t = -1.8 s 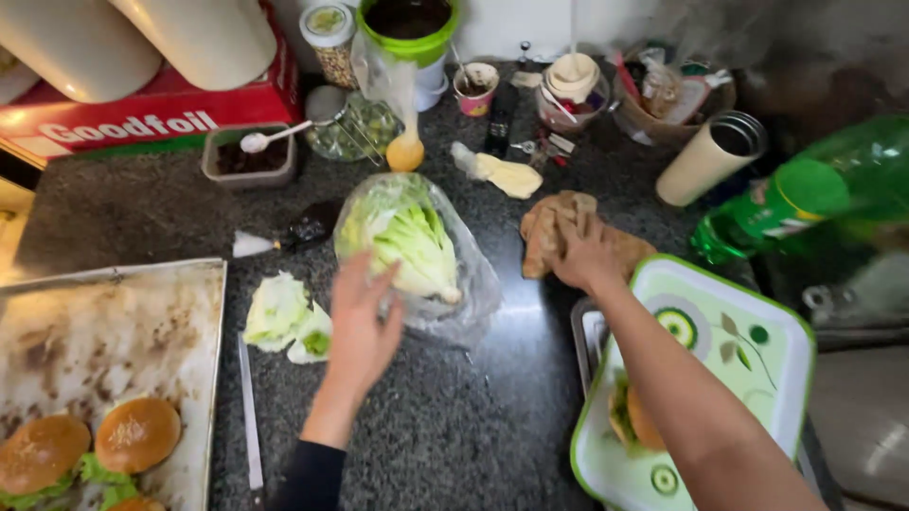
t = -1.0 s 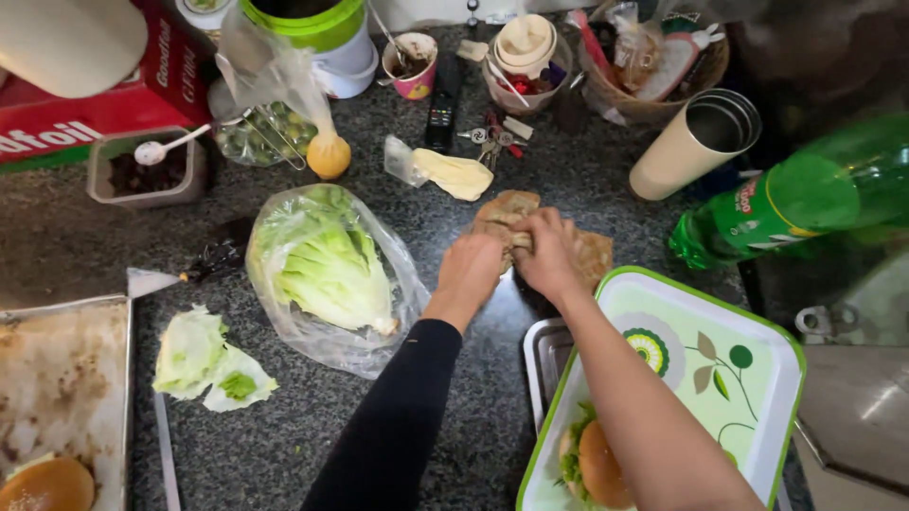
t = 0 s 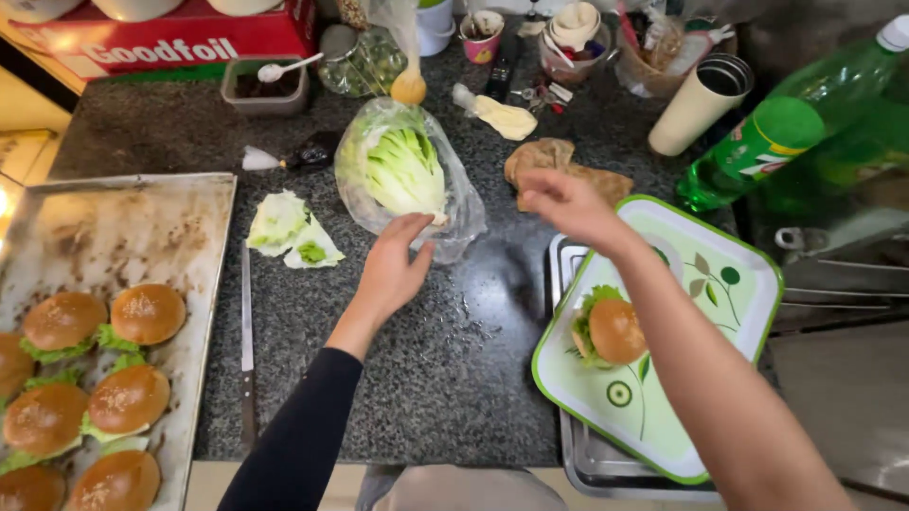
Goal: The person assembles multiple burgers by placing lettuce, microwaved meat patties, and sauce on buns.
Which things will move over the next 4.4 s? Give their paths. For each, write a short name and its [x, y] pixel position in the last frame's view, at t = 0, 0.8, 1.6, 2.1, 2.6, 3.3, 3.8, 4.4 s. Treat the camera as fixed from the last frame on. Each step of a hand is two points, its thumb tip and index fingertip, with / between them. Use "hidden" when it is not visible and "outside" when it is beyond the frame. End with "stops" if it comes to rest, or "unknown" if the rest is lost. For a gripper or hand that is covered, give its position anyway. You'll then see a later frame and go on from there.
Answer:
green-rimmed plastic tray: [659, 338] [659, 338] [629, 332] [650, 371] [702, 387] [692, 383] [700, 395] outside
burger bun with lettuce: [612, 329] [612, 329] [612, 329] [612, 329] [660, 327] [626, 397] [613, 432] outside
left hand: [430, 244]/[429, 217] [458, 340]/[455, 313] [524, 339]/[519, 328] [554, 303]/[549, 299] [662, 304]/[609, 261] [646, 393]/[605, 306] [630, 432]/[602, 338] [412, 496]/[398, 458]
right hand: [528, 198]/[521, 179] [560, 287]/[558, 271] [798, 349]/[803, 340] [799, 373]/[803, 364] [817, 382]/[817, 361] [722, 375]/[724, 353] [705, 371]/[717, 347] [426, 363]/[393, 373]

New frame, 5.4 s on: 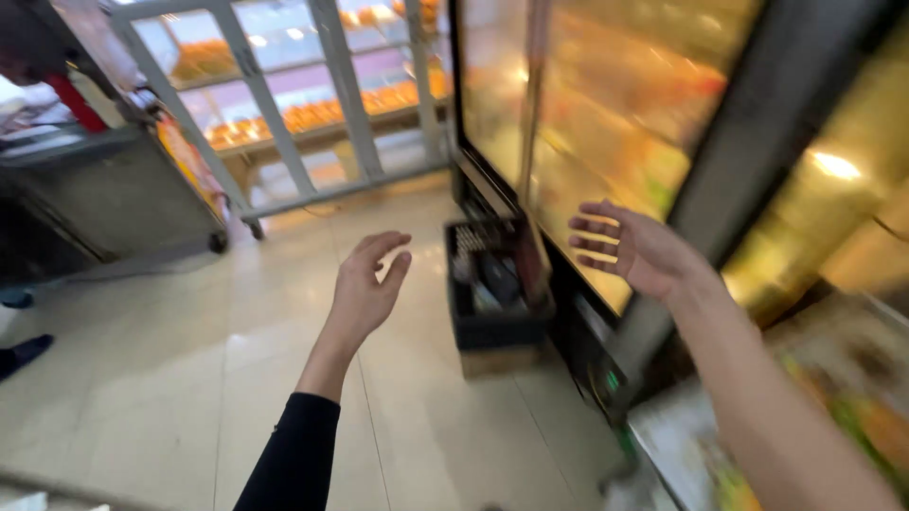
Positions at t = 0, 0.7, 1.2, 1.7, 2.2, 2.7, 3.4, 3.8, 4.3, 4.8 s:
left hand: [405, 255]/[407, 239] [312, 69]/[313, 64] outside outside outside outside outside outside outside outside
right hand: [608, 201]/[586, 208] [426, 31]/[423, 37] outside outside outside outside outside outside outside outside

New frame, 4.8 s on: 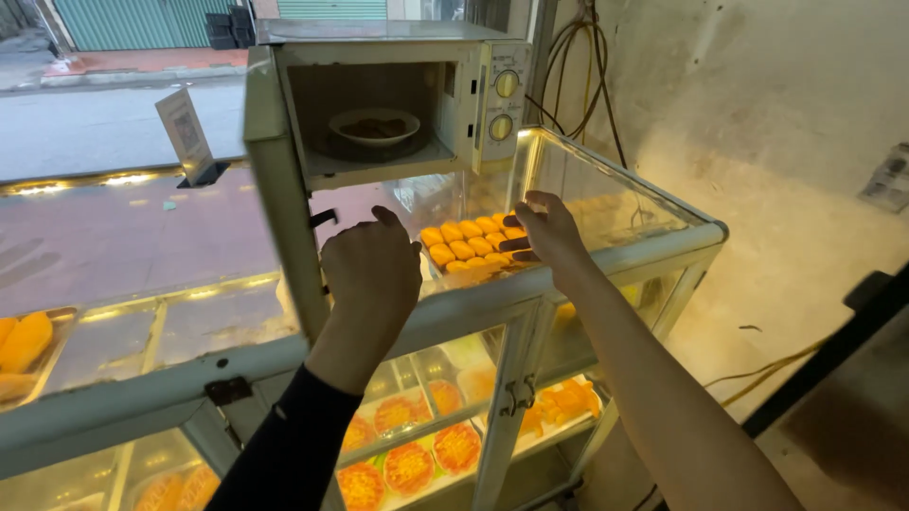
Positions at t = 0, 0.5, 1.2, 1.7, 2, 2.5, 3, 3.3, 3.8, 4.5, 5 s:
white microwave door: [281, 192] [257, 232] [257, 232] [257, 232] [257, 232] [257, 232] [257, 232] hidden hidden hidden hidden
white plate of patties: [375, 128] [375, 128] [414, 154] [412, 140] [426, 134] [494, 209] [536, 387] outside outside hidden hidden
left hand: [413, 249]/[381, 217] [460, 159]/[444, 166] [398, 169]/[396, 170] [404, 154]/[401, 149] [408, 158]/[400, 149] [447, 230]/[446, 218] [472, 377]/[480, 353] [521, 470]/[535, 448] outside unknown
right hand: [518, 209]/[527, 199] [530, 135]/[525, 139] [555, 117]/[543, 131] [520, 132]/[508, 158] [513, 142]/[504, 155] [566, 192]/[534, 202] [619, 364]/[586, 370] outside outside unknown

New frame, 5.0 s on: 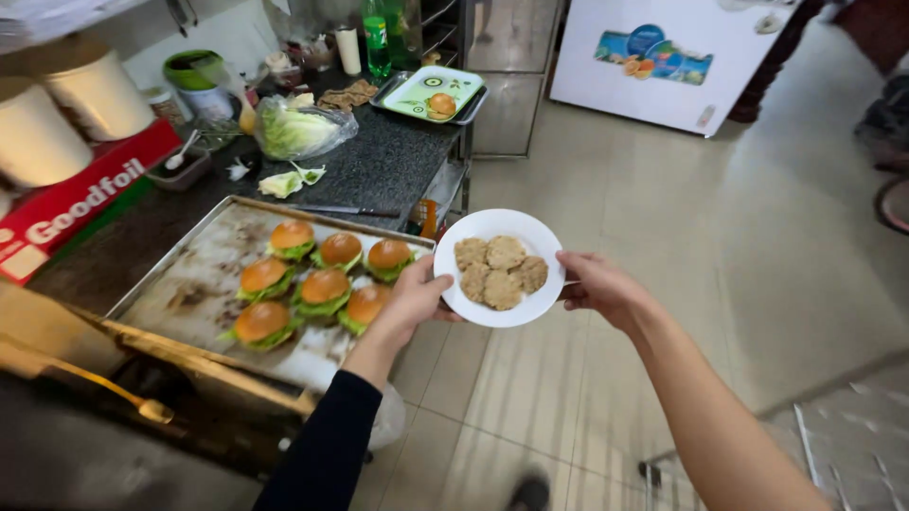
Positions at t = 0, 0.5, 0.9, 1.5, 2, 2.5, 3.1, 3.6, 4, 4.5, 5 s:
white plate of patties: [500, 267] [420, 145] [358, 126] [318, 158] [312, 179] [314, 166] stops
burger bun with lettuce: [389, 257] [389, 257] [389, 257] [389, 257] [389, 257] [389, 257] [339, 258] [301, 174] [284, 120] [294, 120] [298, 122]
round meat patty: hidden hidden hidden hidden [314, 151] [314, 151] hidden hidden hidden [312, 146] [289, 112]
left hand: [450, 276]/[453, 258] [390, 154]/[386, 152] [333, 138]/[327, 142] [309, 176]/[297, 184] [313, 196]/[297, 203] [287, 203]/[283, 213] [330, 243]/[337, 283] [296, 162]/[283, 198] [287, 127]/[279, 147] [331, 147]/[317, 147] [289, 117]/[273, 125]
right hand: [558, 254]/[542, 265] [456, 118]/[452, 129] [382, 99]/[384, 111] [318, 137]/[325, 149] [306, 165]/[317, 175] [266, 150]/[270, 158] [299, 196]/[305, 208] [316, 160]/[278, 173] [295, 121]/[269, 112] [299, 114]/[282, 116] [301, 110]/[283, 122]

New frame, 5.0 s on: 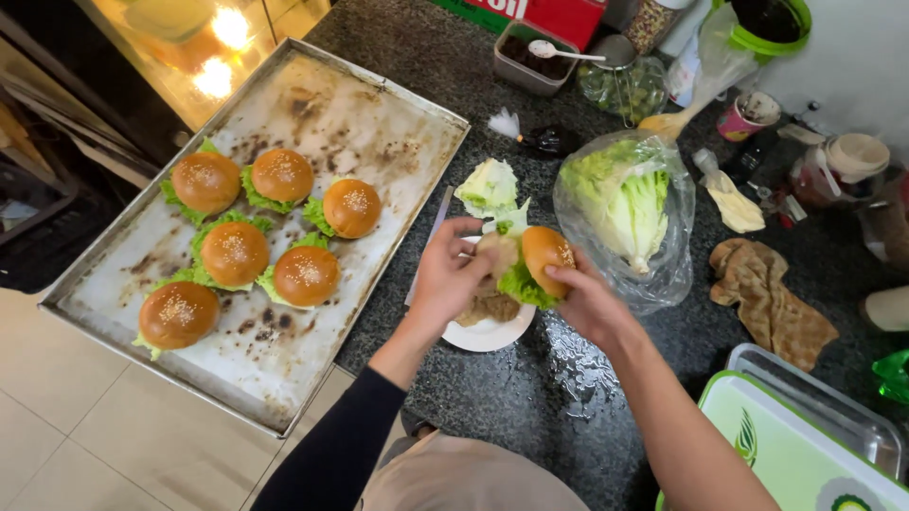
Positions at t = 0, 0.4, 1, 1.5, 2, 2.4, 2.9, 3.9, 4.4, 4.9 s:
burger bun with lettuce: [543, 264] [546, 265] [503, 262] [320, 317] [263, 361] [264, 350] stops
burger bun with lettuce: [305, 275] [305, 275] [305, 275] [305, 275] [287, 270] [306, 258] [509, 234] [542, 264] [523, 264] [392, 244]
round meat patty: hidden hidden hidden hidden [461, 301] [461, 301] [461, 301] [475, 258] [491, 261] hidden
left hand: [492, 254]/[482, 226] [518, 256]/[507, 238] [454, 241]/[437, 220] [303, 312]/[283, 282] [252, 351]/[237, 323] [209, 305]/[184, 272] [443, 293]/[441, 272] [485, 261]/[471, 233] [488, 263]/[484, 233] [382, 234]/[357, 201]
right hand: [551, 270]/[550, 238] [561, 274]/[548, 239] [506, 282]/[514, 228] [370, 285]/[367, 262] [278, 298]/[321, 231] [294, 284]/[326, 224] [505, 253]/[528, 207] [551, 285]/[549, 237] [531, 291]/[531, 233] [395, 275]/[409, 207]

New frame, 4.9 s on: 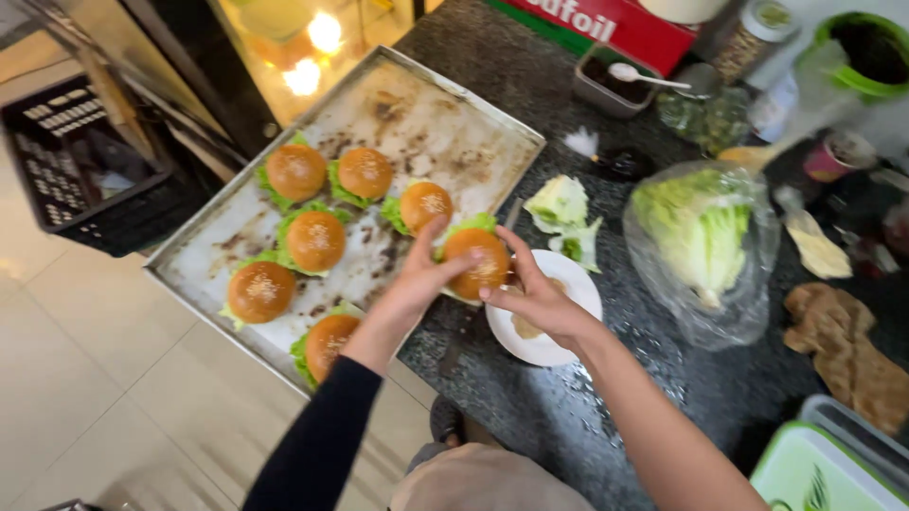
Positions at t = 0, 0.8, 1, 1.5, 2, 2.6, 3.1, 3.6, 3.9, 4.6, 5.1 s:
burger bun with lettuce: [474, 263] [381, 283] stops
burger bun with lettuce: [425, 207] [420, 203] [418, 204] [593, 220] [672, 278] [625, 280] [602, 273] [493, 215] [436, 212] [423, 210] [423, 210]
round meat patty: [529, 287] [529, 287] [529, 287] [529, 287] [536, 283] [582, 266] hidden hidden hidden hidden hidden
left hand: [475, 255]/[446, 218] [374, 271]/[360, 240] [370, 247]/[359, 227] [510, 267]/[508, 246] [562, 307]/[570, 285] [598, 270]/[597, 250] [546, 251]/[551, 221] [503, 210]/[462, 175] [448, 206]/[416, 186] [254, 206]/[250, 214] [279, 275]/[234, 270]
right hand: [482, 296]/[497, 230] [404, 229]/[449, 181] [404, 227]/[439, 177] [589, 241]/[610, 200] [671, 296]/[679, 253] [631, 308]/[624, 252] [638, 272]/[610, 240] [529, 239]/[544, 203] [522, 223]/[517, 205] [449, 212]/[438, 201] [404, 237]/[392, 228]

